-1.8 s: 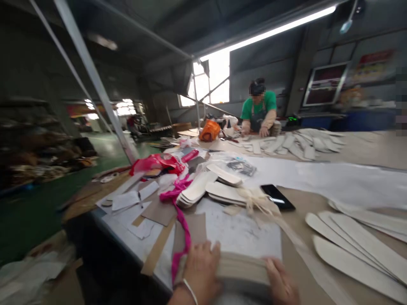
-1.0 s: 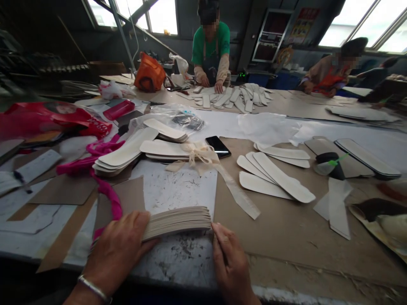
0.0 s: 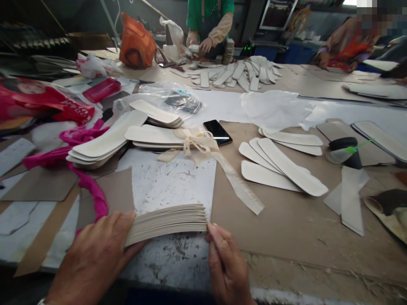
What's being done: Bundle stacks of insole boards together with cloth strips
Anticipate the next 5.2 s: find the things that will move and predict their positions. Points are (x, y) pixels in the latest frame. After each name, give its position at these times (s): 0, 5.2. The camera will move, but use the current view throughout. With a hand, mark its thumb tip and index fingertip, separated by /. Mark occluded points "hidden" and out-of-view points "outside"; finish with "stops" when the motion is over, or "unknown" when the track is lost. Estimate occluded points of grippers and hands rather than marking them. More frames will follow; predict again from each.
right hand: (215, 249)/(211, 226) (200, 247)/(200, 230)

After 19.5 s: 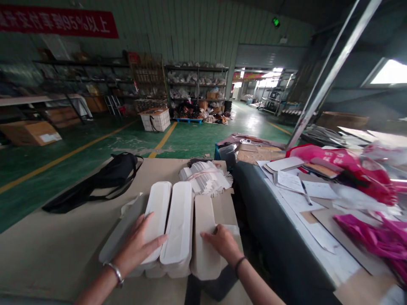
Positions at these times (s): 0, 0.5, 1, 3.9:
left hand: (164, 233)/(152, 214) (163, 232)/(153, 213) (163, 233)/(152, 213) (178, 240)/(171, 224)

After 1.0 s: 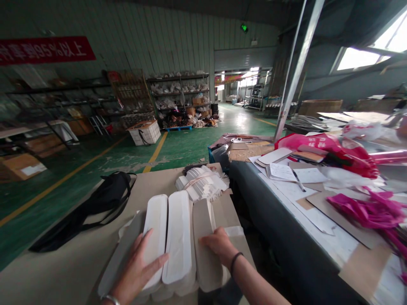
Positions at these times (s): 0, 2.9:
left hand: (164, 250)/(150, 231) (180, 254)/(171, 238)
right hand: (202, 241)/(208, 233) (199, 224)/(206, 219)

